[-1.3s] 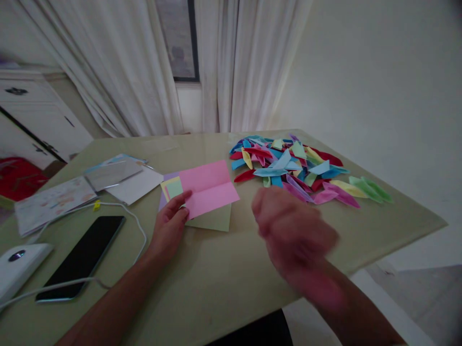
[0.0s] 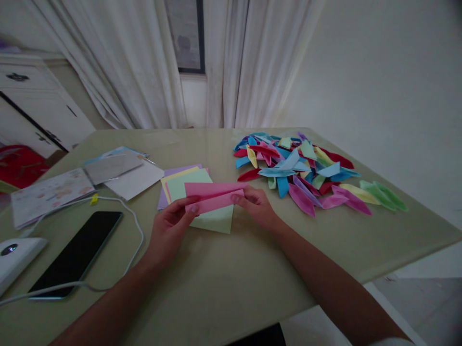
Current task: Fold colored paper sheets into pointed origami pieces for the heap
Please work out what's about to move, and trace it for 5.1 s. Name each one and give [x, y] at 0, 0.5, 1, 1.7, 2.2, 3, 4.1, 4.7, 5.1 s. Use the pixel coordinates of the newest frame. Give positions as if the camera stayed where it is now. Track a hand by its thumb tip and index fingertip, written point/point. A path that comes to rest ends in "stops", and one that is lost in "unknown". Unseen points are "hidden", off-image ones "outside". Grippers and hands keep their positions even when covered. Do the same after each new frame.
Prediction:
pink paper sheet: [214, 196] [210, 188] [211, 191] [211, 190] [216, 195] [215, 195] [201, 209] [210, 198] [246, 182]
left hand: [198, 205]/[198, 198] [197, 206]/[191, 194] [199, 206]/[191, 194] [197, 206]/[186, 187] [207, 214]/[204, 212] [209, 218]/[206, 223] [204, 213]/[201, 243] [194, 206]/[203, 226] [182, 196]/[188, 211]
right hand: [232, 197]/[229, 202] [231, 203]/[230, 199] [231, 196]/[239, 200] [232, 196]/[240, 186] [236, 190]/[244, 181] [261, 170]/[244, 179] [216, 214]/[223, 231] [227, 209]/[237, 221] [254, 188]/[264, 203]

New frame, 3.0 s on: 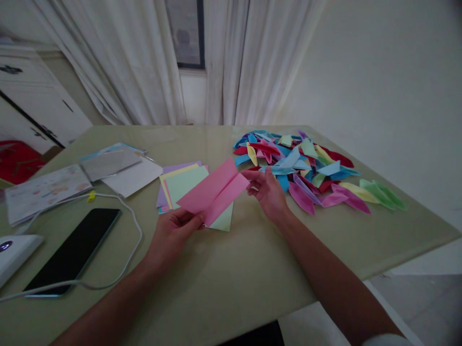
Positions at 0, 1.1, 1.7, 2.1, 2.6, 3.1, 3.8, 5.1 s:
pink paper sheet: [215, 193] [200, 207] [210, 196] [246, 180] [221, 239] [232, 241] [217, 204] [212, 200]
left hand: [209, 216]/[205, 221] [203, 211]/[201, 241] [194, 203]/[202, 224] [181, 194]/[187, 209] [215, 230]/[222, 221] [216, 232]/[213, 204] [210, 219]/[207, 208] [198, 206]/[198, 197]
right hand: [261, 168]/[244, 177] [216, 212]/[223, 229] [227, 207]/[237, 219] [254, 186]/[265, 201] [230, 213]/[238, 218] [223, 220]/[224, 213] [250, 179]/[228, 192] [232, 200]/[240, 195]

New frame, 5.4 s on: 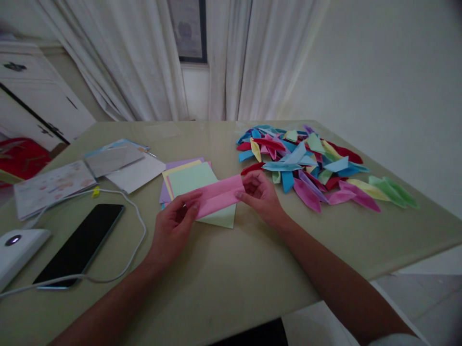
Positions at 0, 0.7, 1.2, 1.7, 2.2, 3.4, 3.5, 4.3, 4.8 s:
pink paper sheet: [217, 196] [215, 198] [222, 215] [219, 239] [219, 257] [218, 256] [215, 250] [195, 218] [197, 213]
left hand: [201, 204]/[201, 193] [202, 204]/[193, 185] [219, 226]/[219, 208] [226, 233]/[224, 233] [217, 218]/[218, 221] [217, 218]/[214, 221] [214, 214]/[210, 219] [181, 190]/[177, 194] [175, 189]/[172, 193]
right hand: [235, 197]/[246, 182] [236, 193]/[238, 182] [232, 197]/[235, 196] [224, 215]/[228, 209] [219, 230]/[226, 231] [215, 230]/[231, 232] [215, 231]/[230, 233] [220, 220]/[230, 228] [217, 226]/[219, 217]

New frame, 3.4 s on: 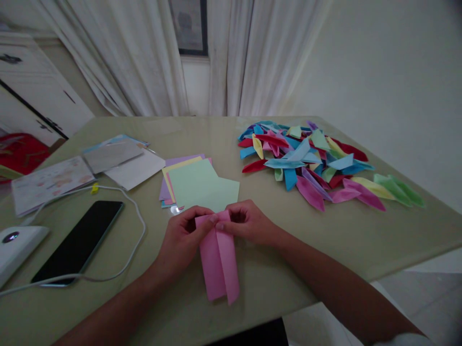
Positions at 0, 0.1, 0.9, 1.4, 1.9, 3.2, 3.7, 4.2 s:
pink paper sheet: [219, 256] [216, 249] [196, 216] [197, 211] [202, 196] [219, 198] [226, 219] [271, 174]
left hand: [218, 216]/[214, 219] [215, 213]/[211, 217] [181, 187]/[177, 191] [175, 186]/[171, 190] [182, 190]/[180, 189] [206, 203]/[201, 193] [225, 228]/[229, 240] [221, 217]/[229, 226]
right hand: [216, 229]/[232, 230] [216, 230]/[231, 231] [221, 218]/[231, 227] [218, 224]/[220, 215] [226, 202]/[229, 204] [247, 186]/[236, 187] [226, 224]/[219, 205] [277, 158]/[263, 171]

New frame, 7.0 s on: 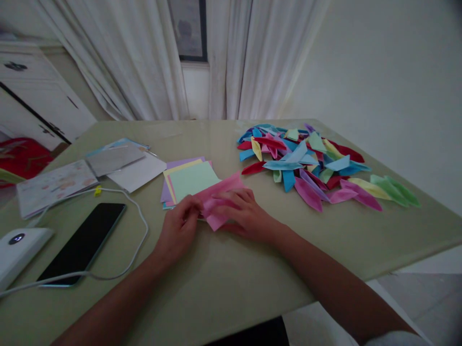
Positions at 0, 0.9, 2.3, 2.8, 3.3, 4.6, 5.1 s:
pink paper sheet: [219, 201] [216, 200] [209, 202] [210, 202] [211, 202] [213, 219] [211, 213]
light green paper sheet: [225, 220] [225, 220] [225, 220] [225, 220] [225, 220] [223, 190] [226, 185]
left hand: [199, 208]/[201, 211] [200, 214]/[209, 204] [218, 224]/[218, 213] [218, 223]/[219, 219] [210, 227]/[220, 222] [225, 244]/[234, 234] [214, 228]/[217, 226]
right hand: [220, 225]/[214, 212] [227, 219]/[225, 219] [223, 215]/[226, 212] [222, 216]/[226, 212] [223, 215]/[227, 210] [230, 210]/[230, 202] [228, 214]/[224, 199]

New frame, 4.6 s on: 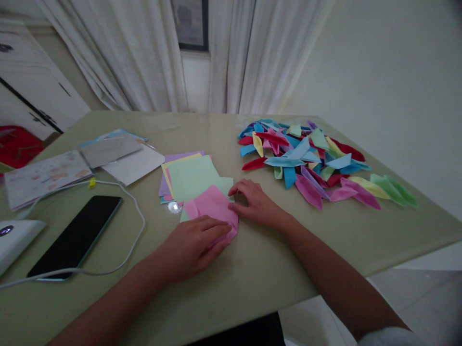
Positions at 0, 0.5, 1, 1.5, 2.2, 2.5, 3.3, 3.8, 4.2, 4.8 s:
pink paper sheet: [212, 214] [210, 208] [209, 203] [201, 196] stops
light green paper sheet: [224, 185] [227, 180] [227, 183] [217, 216] [223, 179] stops
left hand: [224, 239]/[234, 230] [214, 224]/[216, 222] [215, 222]/[212, 211] [205, 210]/[209, 202] [212, 219]/[214, 212] [214, 217]/[214, 216] [214, 221]/[215, 218] [213, 222]/[217, 217] [211, 220]/[212, 219] [211, 224]/[216, 215]
right hand: [230, 206]/[230, 198] [228, 210]/[224, 195] [226, 209]/[227, 200] [226, 216]/[224, 207] [224, 220]/[221, 213] [225, 219]/[223, 215] stops

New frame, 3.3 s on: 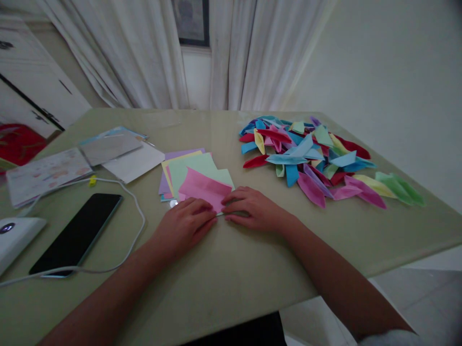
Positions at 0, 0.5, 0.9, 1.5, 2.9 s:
left hand: [214, 220]/[216, 217] [213, 221]/[217, 215] [211, 219]/[213, 217] [211, 223]/[216, 213] [199, 207]/[207, 207]
right hand: [227, 219]/[221, 216] [227, 222]/[220, 216] [226, 220]/[222, 216] [226, 220]/[221, 216] [242, 202]/[226, 196]

